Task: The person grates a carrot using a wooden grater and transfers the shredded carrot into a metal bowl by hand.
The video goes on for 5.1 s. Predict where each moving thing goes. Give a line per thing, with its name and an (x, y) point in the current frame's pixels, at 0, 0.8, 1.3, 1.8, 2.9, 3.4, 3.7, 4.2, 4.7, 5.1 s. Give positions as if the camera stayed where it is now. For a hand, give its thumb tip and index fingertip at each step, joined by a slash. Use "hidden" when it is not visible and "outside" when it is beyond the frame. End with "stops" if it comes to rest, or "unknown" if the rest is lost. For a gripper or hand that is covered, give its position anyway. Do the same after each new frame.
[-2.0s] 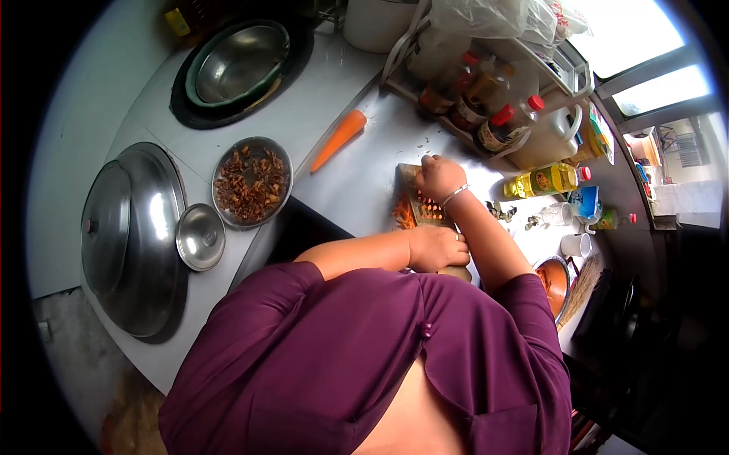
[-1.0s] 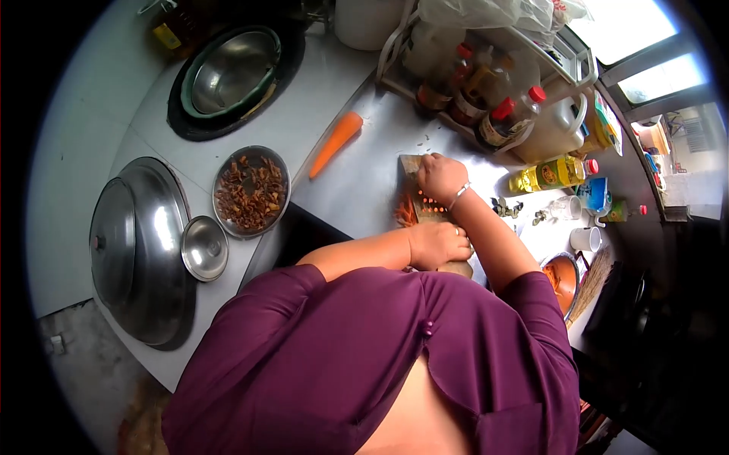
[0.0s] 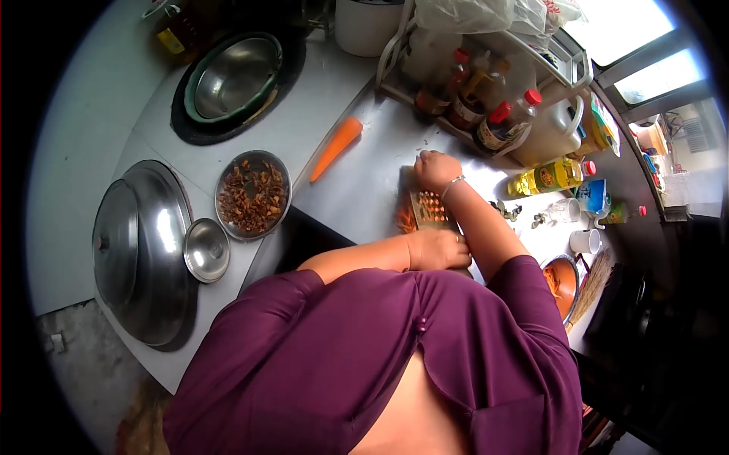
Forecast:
short carrot piece: hidden hidden hidden hidden (438, 208) (433, 210) (418, 185) hidden hidden hidden
left hand: (456, 268)/(460, 264) (450, 278)/(451, 271) (450, 272)/(453, 267) (443, 277)/(451, 270) (445, 288)/(446, 280) (447, 286)/(447, 280) (446, 279)/(452, 272) (448, 282)/(450, 275) (453, 279)/(452, 270) (455, 280)/(457, 274)
right hand: (419, 164)/(423, 162) (434, 199)/(439, 201) (419, 169)/(424, 172) (416, 177)/(421, 179) (435, 198)/(446, 203) (421, 210)/(438, 206) (413, 180)/(427, 177) (421, 185)/(434, 182) (425, 212)/(437, 205) (429, 168)/(440, 164)

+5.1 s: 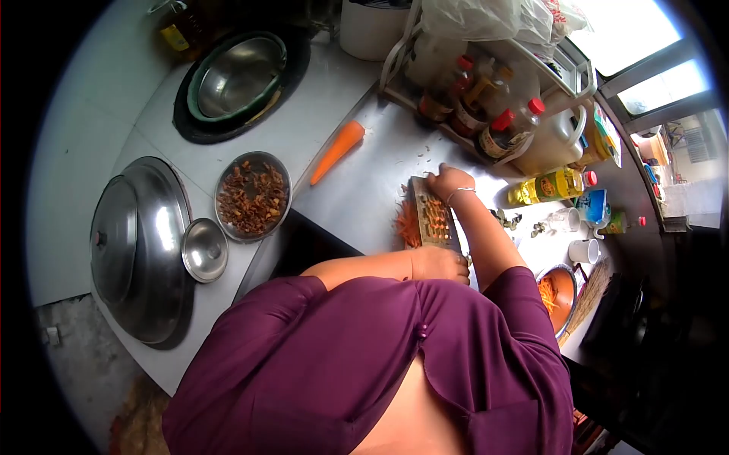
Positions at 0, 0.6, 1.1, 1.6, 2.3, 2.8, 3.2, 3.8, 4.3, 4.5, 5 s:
wooden grater: (436, 226) (430, 219) (430, 224) (424, 220) (425, 224) (426, 221) (426, 221) (426, 222) (421, 226) stops
short carrot piece: hidden hidden hidden hidden (433, 195) (445, 209) (431, 201) hidden hidden hidden hidden
left hand: (454, 288)/(456, 282) (454, 278)/(457, 273) (450, 282)/(451, 276) (444, 281)/(448, 272) (444, 289)/(445, 282) (442, 285)/(446, 279) (444, 284)/(447, 279) (442, 281)/(448, 274) (444, 291)/(444, 285) (434, 288)/(445, 278) (441, 284)/(445, 280)
right hand: (430, 175)/(441, 171) (429, 188)/(438, 192) (421, 168)/(429, 175) (421, 173)/(428, 181) (432, 202)/(443, 194) (451, 218)/(446, 198) (431, 197)/(437, 196) (420, 179)/(425, 179) (426, 216)/(434, 214) (422, 193)/(430, 195) (423, 209)/(432, 208)

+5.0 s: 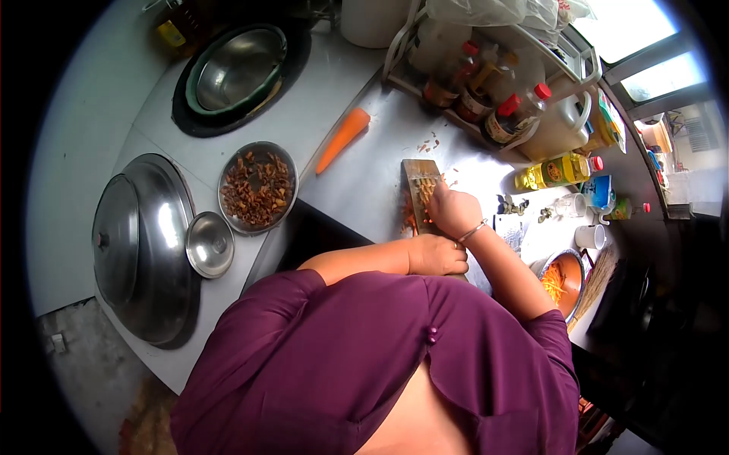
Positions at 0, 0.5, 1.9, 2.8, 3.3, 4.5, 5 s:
wooden grater: (428, 212) (438, 218) (433, 213) (432, 211) (442, 217) (419, 257) (435, 263)
short carrot piece: hidden hidden hidden (448, 185) (468, 201) (504, 359) (480, 385)
left hand: (453, 270)/(457, 266) (455, 278)/(456, 272) (454, 270)/(458, 265) (451, 274)/(457, 270) (461, 272)/(464, 268) (424, 290)/(440, 286) (454, 284)/(471, 280)
right hand: (433, 195)/(441, 193) (439, 169)/(444, 170) (435, 175)/(443, 173) (452, 186)/(445, 189) (482, 200)/(470, 204) (519, 373)/(513, 354) (486, 395)/(480, 390)

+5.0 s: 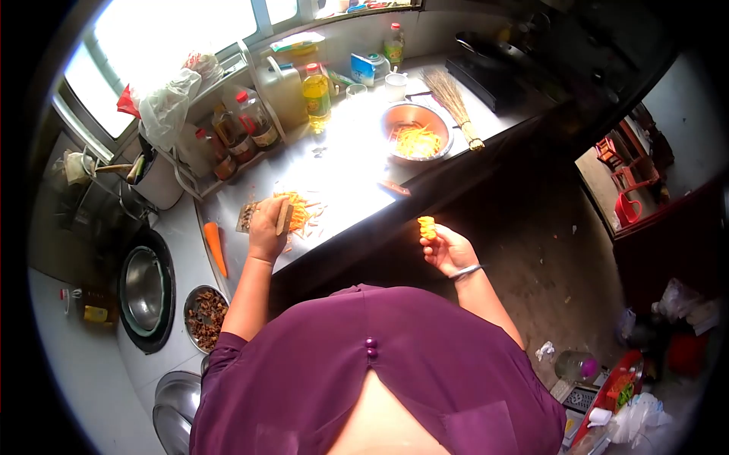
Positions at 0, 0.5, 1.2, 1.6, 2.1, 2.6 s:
wooden grater: (259, 217) (314, 178) (295, 184) (303, 170) (285, 161) (312, 178)
short carrot piece: (427, 227) (433, 189) (393, 169) stops
left hand: (286, 211)/(286, 198) (346, 185)/(346, 167) (341, 199)/(345, 182) (352, 198)/(362, 181) (321, 210)/(329, 182) (274, 282)/(273, 273)
right hand: (438, 225)/(428, 229) (439, 186)/(433, 192) (396, 173)/(400, 172) (370, 190)/(362, 204) (341, 203)/(331, 199) (352, 202)/(358, 199)

